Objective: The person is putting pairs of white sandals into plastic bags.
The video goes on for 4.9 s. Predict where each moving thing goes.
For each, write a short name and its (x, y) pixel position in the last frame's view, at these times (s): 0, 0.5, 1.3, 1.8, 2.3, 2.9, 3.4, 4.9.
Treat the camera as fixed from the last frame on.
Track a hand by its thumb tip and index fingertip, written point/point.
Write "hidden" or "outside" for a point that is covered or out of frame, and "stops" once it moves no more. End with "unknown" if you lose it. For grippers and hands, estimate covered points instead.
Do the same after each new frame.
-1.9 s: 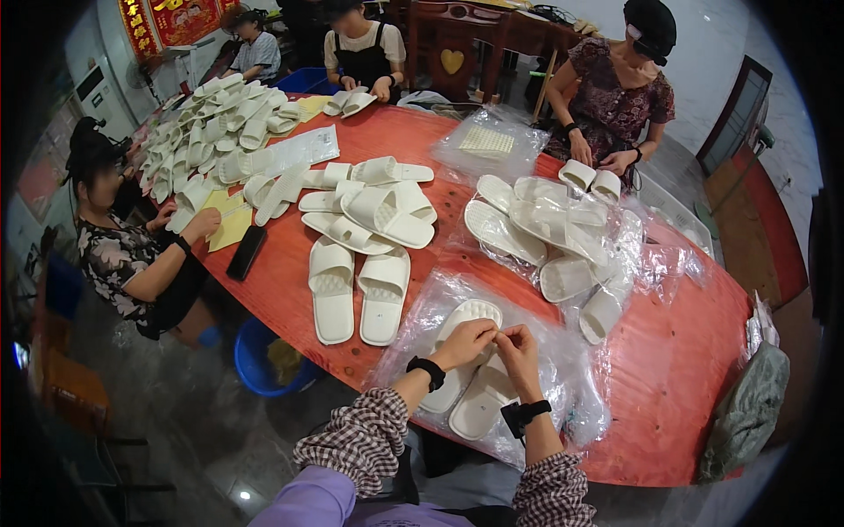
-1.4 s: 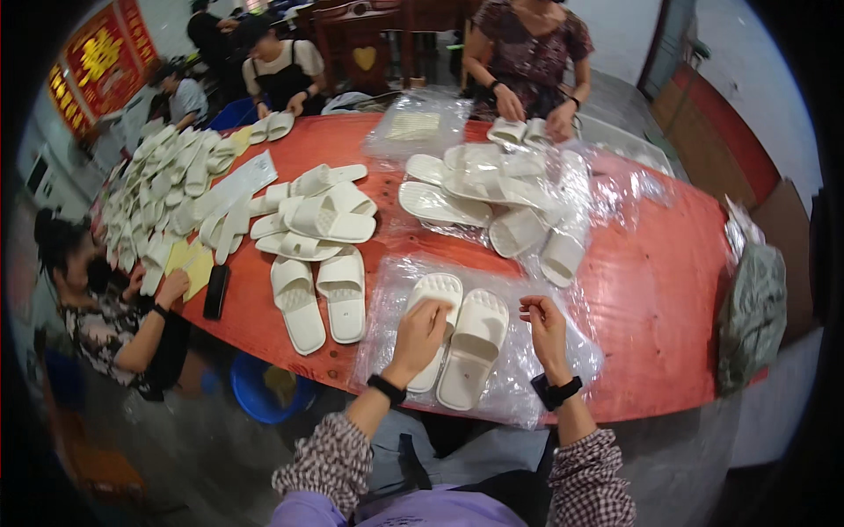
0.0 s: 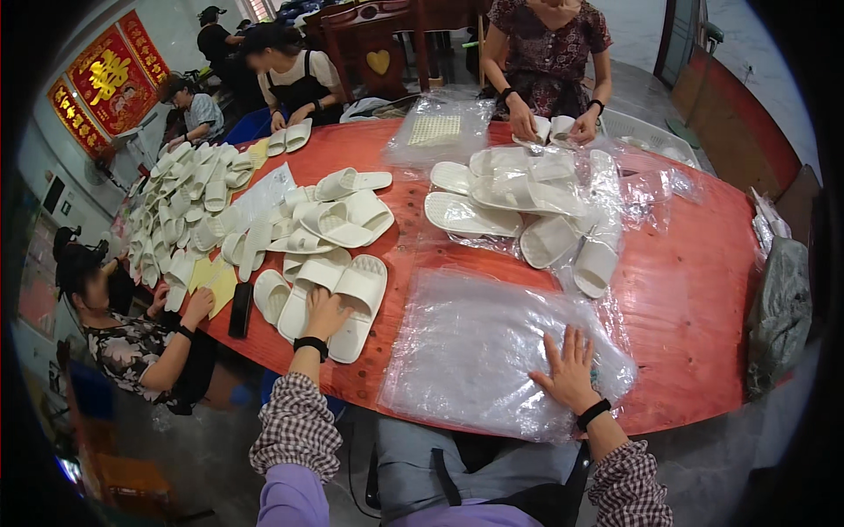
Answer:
pair of white sandals: (574, 250) (574, 250) (573, 249) (636, 246) (529, 346) (519, 355) stops
clear plastic bag: (575, 249) (575, 249) (576, 249) (636, 240) (528, 345) (511, 355) (500, 354) (492, 356)
left hand: (352, 313)/(339, 308) (484, 385)/(493, 363) (492, 388)/(498, 364) (494, 384)/(500, 358) (477, 368)/(482, 356) (440, 331)/(460, 337) (406, 342)/(404, 319) (446, 377)/(469, 353)
right hand: (533, 375)/(550, 335) (527, 371)/(543, 333) (587, 270)/(599, 246) (654, 242)/(654, 202) (619, 315)/(584, 299) (552, 339)/(525, 324) (549, 352)/(568, 310) (540, 369)/(553, 332)

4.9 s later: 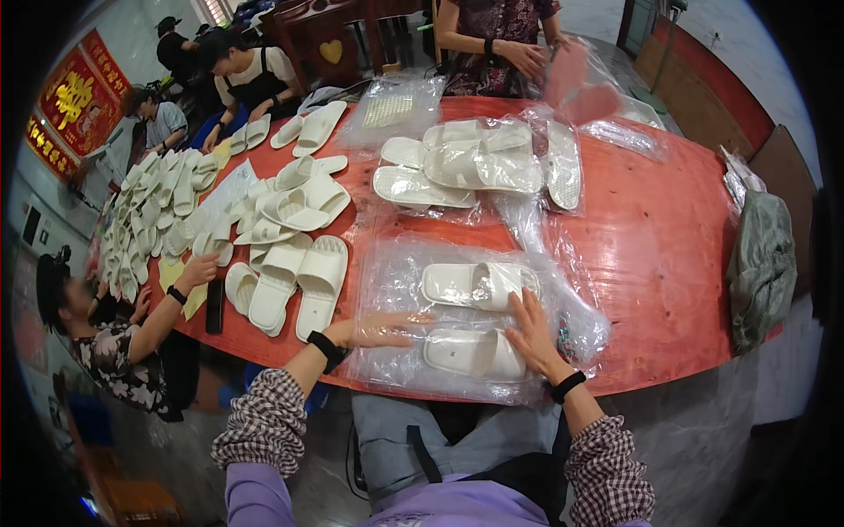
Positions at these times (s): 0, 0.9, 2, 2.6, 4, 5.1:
pair of white sandals: (477, 320) (472, 324) (261, 247) (243, 269) stops
pair of white sandals: (481, 155) (481, 155) (481, 155) (481, 155) (455, 153) (473, 312)
clear plastic bag: (483, 155) (483, 155) (483, 155) (483, 155) (455, 153) (464, 317)
left hand: (410, 347)/(431, 321) (429, 319)/(437, 318) (247, 279)/(247, 272) (410, 365)/(399, 344) (467, 358)/(463, 319) (425, 317)/(429, 307)
right hand: (507, 332)/(516, 294) (505, 329)/(513, 294) (492, 350)/(512, 300) unknown

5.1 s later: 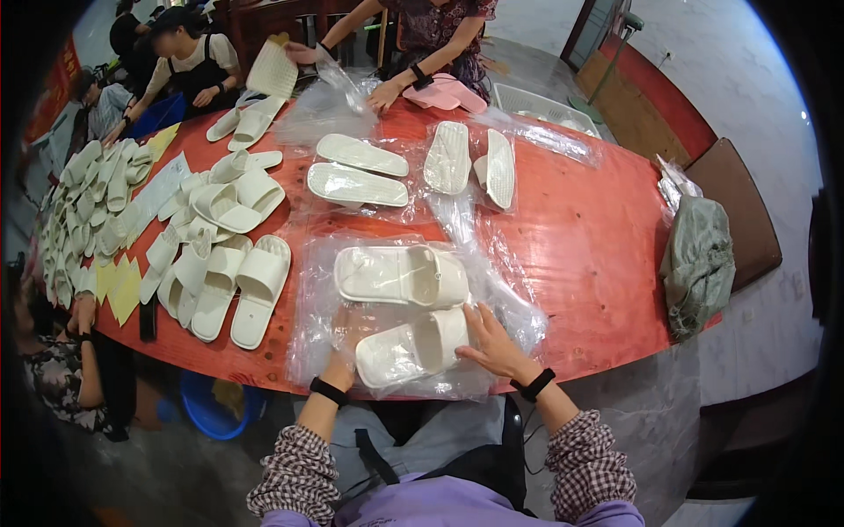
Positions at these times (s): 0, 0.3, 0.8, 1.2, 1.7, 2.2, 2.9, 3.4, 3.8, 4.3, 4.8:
pair of white sandals: (406, 311) (400, 315) (400, 316) (395, 332) (393, 330) (393, 330) (385, 330) (381, 332) (378, 330) (369, 326) (243, 320)
clear plastic bag: (398, 316) (394, 320) (395, 322) (389, 334) (387, 331) (387, 331) (378, 331) (376, 331) (373, 329) (375, 327) (384, 320)
left hand: (358, 318)/(361, 308) (297, 309)/(311, 310) (314, 320)/(308, 301) (309, 317)/(310, 299) (324, 316)/(314, 291) (309, 291)/(306, 283) (325, 353)/(321, 337) (329, 328)/(321, 297) (327, 324)/(324, 293) (322, 334)/(328, 295) (211, 355)/(196, 321)
right hand: (458, 356)/(465, 308) (474, 336)/(481, 304) (492, 330)/(484, 318) (482, 367)/(476, 350) (436, 313)/(444, 277) (441, 300)/(460, 271) (430, 327)/(444, 292) (423, 342)/(441, 294) unknown

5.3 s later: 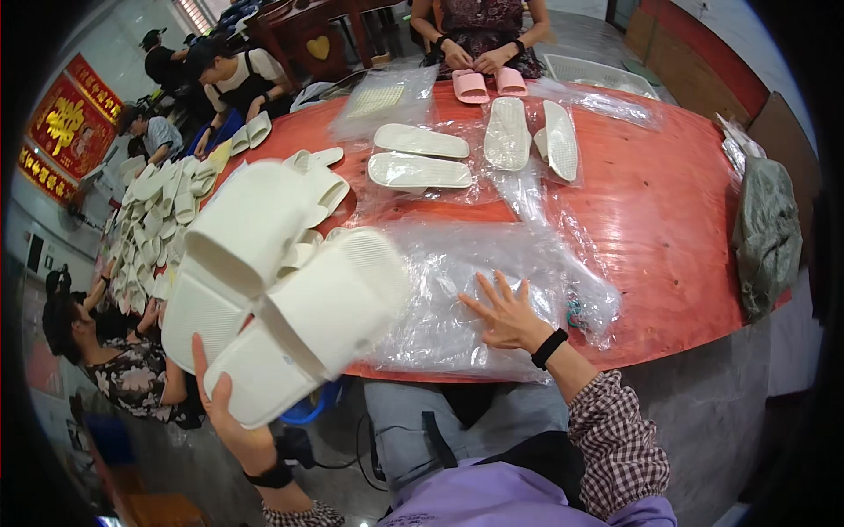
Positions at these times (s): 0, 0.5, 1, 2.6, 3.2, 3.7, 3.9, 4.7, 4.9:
pair of white sandals: (281, 292) (454, 319) (423, 323) (432, 314) stops
left hand: (230, 378)/(203, 333) (424, 369)/(402, 345) (431, 382)/(397, 354) (354, 391)/(356, 378) (366, 395)/(361, 385) (370, 412)/(368, 409) (374, 419)/(370, 420) (372, 424)/(368, 422) (374, 421)/(369, 415)
right hand: (488, 333)/(462, 296) (480, 339)/(472, 294) (483, 329)/(479, 287) (661, 314)/(658, 314) unknown

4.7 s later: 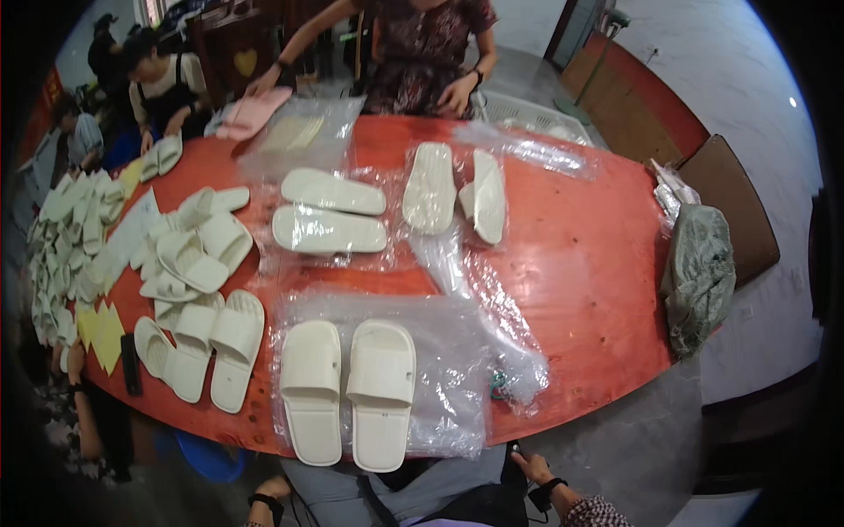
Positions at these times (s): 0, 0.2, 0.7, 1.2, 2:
left hand: (295, 484)/(290, 480) (297, 484)/(290, 477) (271, 488)/(272, 485) (287, 473)/(285, 471) (345, 474)/(343, 451)
right hand: (511, 453)/(518, 460) (506, 452)/(514, 461) (496, 454)/(506, 460) (639, 330)/(631, 315) (585, 216)/(581, 219)

